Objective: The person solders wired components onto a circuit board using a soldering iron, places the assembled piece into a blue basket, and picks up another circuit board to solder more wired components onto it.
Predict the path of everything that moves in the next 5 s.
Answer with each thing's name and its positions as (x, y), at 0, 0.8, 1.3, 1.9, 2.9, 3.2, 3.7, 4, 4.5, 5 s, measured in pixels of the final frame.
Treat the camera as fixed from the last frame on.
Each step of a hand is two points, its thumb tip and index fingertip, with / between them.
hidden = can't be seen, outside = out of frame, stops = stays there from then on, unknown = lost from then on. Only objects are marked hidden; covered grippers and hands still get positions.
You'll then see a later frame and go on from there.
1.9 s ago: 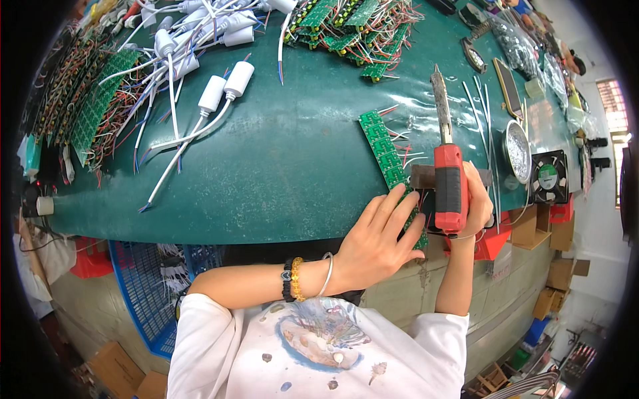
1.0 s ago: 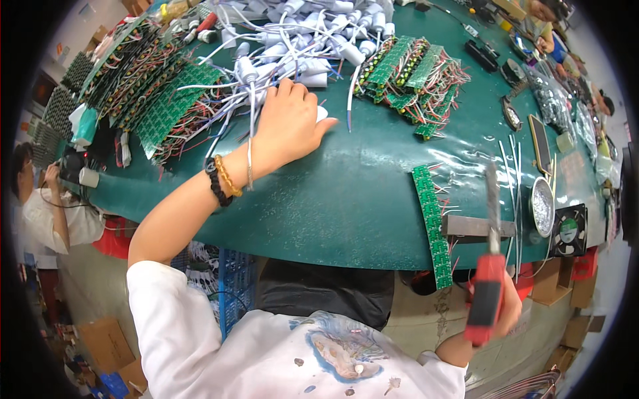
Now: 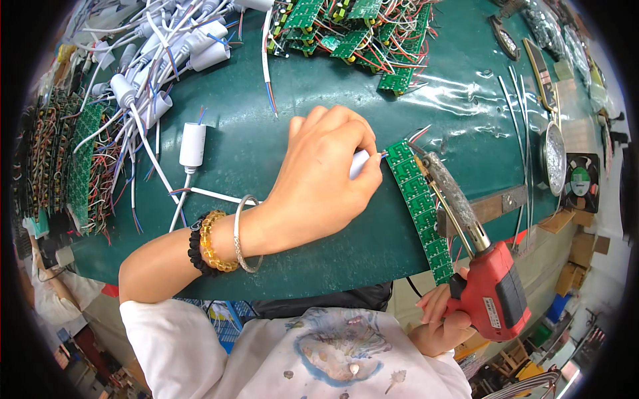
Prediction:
red soldering gun: (491, 279) (486, 280) (492, 274) (489, 266) (488, 265) (488, 267) (493, 276) (495, 278) (489, 282) (487, 287)
white lamp socket with cable: (358, 164) (365, 162) (364, 160) (356, 155) (361, 152) (358, 150) (359, 143) stops
white lamp socket with cable: (193, 145) (193, 145) (193, 145) (193, 145) (193, 145) (193, 145) (193, 145) (193, 145) (182, 151) (349, 222)
left hand: (367, 160)/(362, 159) (369, 158)/(363, 159) (370, 157)/(364, 158) (371, 152)/(361, 155) (371, 151)/(359, 150) (370, 150)/(358, 147) (369, 128)/(356, 109) (219, 129)/(203, 114) (202, 145)/(188, 121) (346, 218)/(356, 203)
right hand: (454, 329)/(460, 259) (454, 338)/(453, 275) (461, 328)/(461, 262) (467, 323)/(458, 257) (465, 322)/(457, 259) (464, 327)/(455, 260) (470, 331)/(464, 263) (475, 328)/(466, 262) (468, 331)/(462, 266) (465, 336)/(460, 269)

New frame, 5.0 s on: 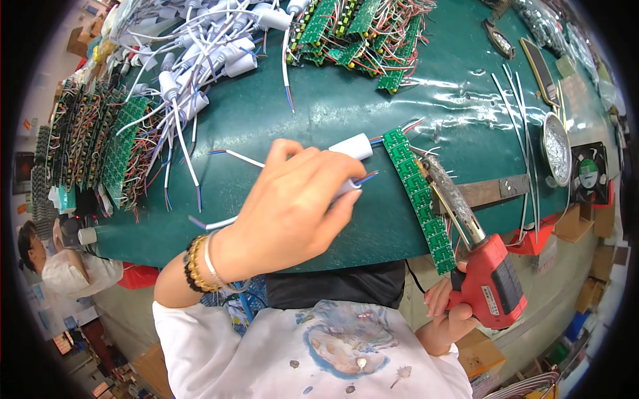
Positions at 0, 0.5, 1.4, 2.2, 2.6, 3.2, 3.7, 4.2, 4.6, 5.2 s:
red soldering gun: (488, 269) (498, 266) (498, 246) (494, 255) (499, 256) (502, 250) (506, 246) (505, 247) (503, 256) (515, 270)
white lamp socket with cable: (346, 187) (377, 164) (375, 156) (377, 156) (379, 155) (370, 158) (363, 160) stops
white lamp socket with cable: hidden hidden hidden hidden hidden (272, 18) (272, 18) outside (319, 97) hidden
bunch of white wired lamp sockets: hidden hidden hidden hidden hidden (230, 53) (230, 46) (223, 30) (281, 94) (268, 104)
left hand: (347, 189)/(354, 174) (379, 163)/(377, 160) (378, 159)/(373, 154) (378, 158)/(373, 156) (380, 157)/(375, 156) (385, 157)/(379, 153) (227, 40)/(190, 35) (191, 26)/(198, 14) (195, 144)/(203, 128) (361, 118)/(344, 108)
right hand: (466, 317)/(462, 254) (469, 319)/(471, 251) (484, 297)/(475, 251) (467, 303)/(473, 249) (472, 306)/(477, 249) (482, 290)/(480, 244) (491, 274)/(488, 240) (489, 277)/(486, 241) (484, 292)/(482, 246) (494, 303)/(493, 256)

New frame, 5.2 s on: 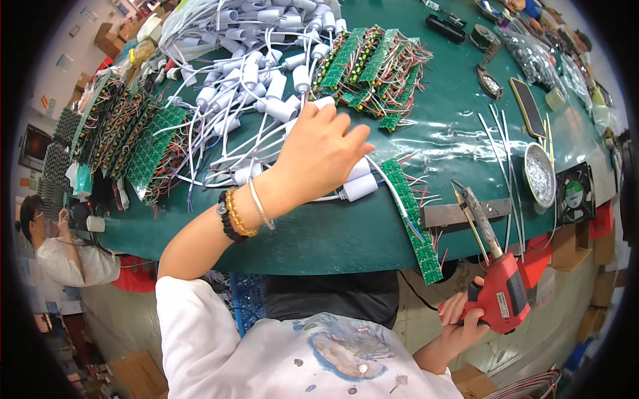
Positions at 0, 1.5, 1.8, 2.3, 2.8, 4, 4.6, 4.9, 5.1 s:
red soldering gun: (501, 283) (495, 292) (490, 292) (477, 287) (483, 289) (478, 283) (486, 280) (485, 283) (485, 289)
left hand: (364, 150)/(351, 141) (375, 213)/(378, 207) (379, 199)/(378, 194) stops
right hand: (481, 313)/(480, 274) (474, 330)/(465, 282) (465, 334)/(467, 283) (454, 332)/(450, 290) (465, 327)/(461, 280) (451, 322)/(456, 279) (468, 316)/(465, 272) (464, 320)/(461, 276) (465, 326)/(461, 279)

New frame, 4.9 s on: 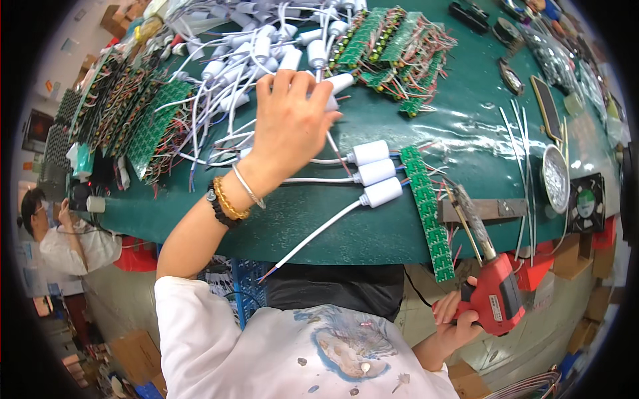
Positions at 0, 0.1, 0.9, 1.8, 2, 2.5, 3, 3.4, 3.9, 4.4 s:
red soldering gun: (495, 284) (495, 291) (498, 298) (485, 297) (484, 298) (486, 302) (489, 296) (496, 295) (500, 302) (498, 311)
white lamp socket with cable: (329, 101) (330, 104) hidden hidden hidden hidden hidden hidden (391, 207) (391, 207)
white lamp socket with cable: (339, 83) (339, 83) (339, 83) (339, 83) (339, 83) (339, 83) (339, 83) (339, 83) (364, 137) hidden
left hand: (332, 116)/(330, 86) (333, 115)/(337, 88) (397, 206)/(403, 197) (400, 199)/(402, 190) (400, 199)/(403, 189) unknown
right hand: (472, 322)/(471, 274) (472, 328)/(471, 278) (475, 340)/(467, 286) (456, 339)/(455, 295) (458, 331)/(454, 298) (460, 339)/(465, 293) (461, 335)/(465, 284) (474, 329)/(476, 283) (471, 335)/(475, 287) (470, 349)/(471, 292)

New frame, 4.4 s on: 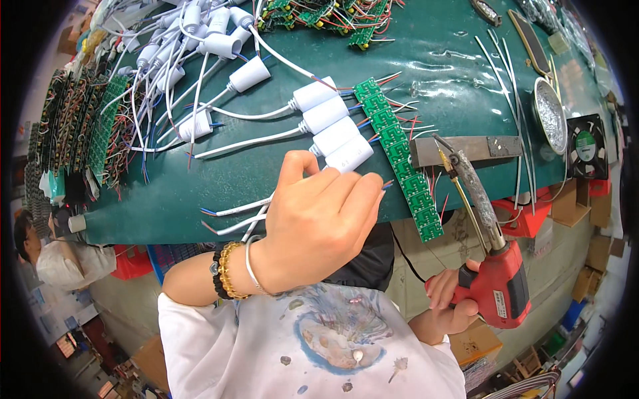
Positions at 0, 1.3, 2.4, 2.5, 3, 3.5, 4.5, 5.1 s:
red soldering gun: (501, 273) (484, 275) (488, 272) (488, 272) (488, 269) (480, 261) (496, 267) (506, 273)
left hand: (371, 194)/(368, 191) (371, 159)/(373, 150) (371, 158)/(373, 149) (371, 158)/(373, 149) (375, 158)/(375, 151) (374, 155)/(374, 148) (361, 127)/(353, 104) (224, 186)/(217, 178)
right hand: (471, 321)/(468, 251) (446, 325)/(450, 269) (450, 320)/(459, 258) (451, 320)/(460, 257) (451, 320)/(456, 254) (447, 310)/(452, 258) (467, 306)/(469, 252) (481, 310)/(480, 256)

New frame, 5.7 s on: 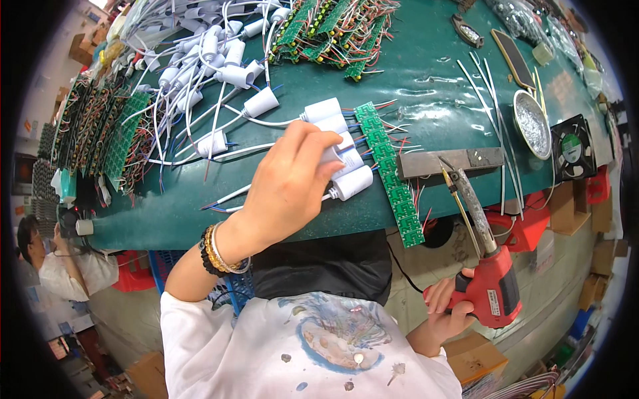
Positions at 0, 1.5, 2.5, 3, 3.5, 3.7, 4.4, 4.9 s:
red soldering gun: (493, 277) (473, 280) (480, 286) (476, 280) (478, 281) (478, 280) (484, 287) (485, 287)
white lamp socket with cable: (344, 163) (362, 162) stops
white lamp socket with cable: (352, 183) hidden hidden hidden hidden hidden hidden (368, 189)
left hand: (335, 168)/(339, 141) (368, 188)/(368, 184) stops
right hand: (468, 314)/(466, 263) (441, 336)/(440, 282) (455, 324)/(451, 280) (438, 326)/(441, 281) (441, 330)/(445, 281) (444, 327)/(444, 276) (451, 335)/(444, 279) (448, 327)/(449, 276)

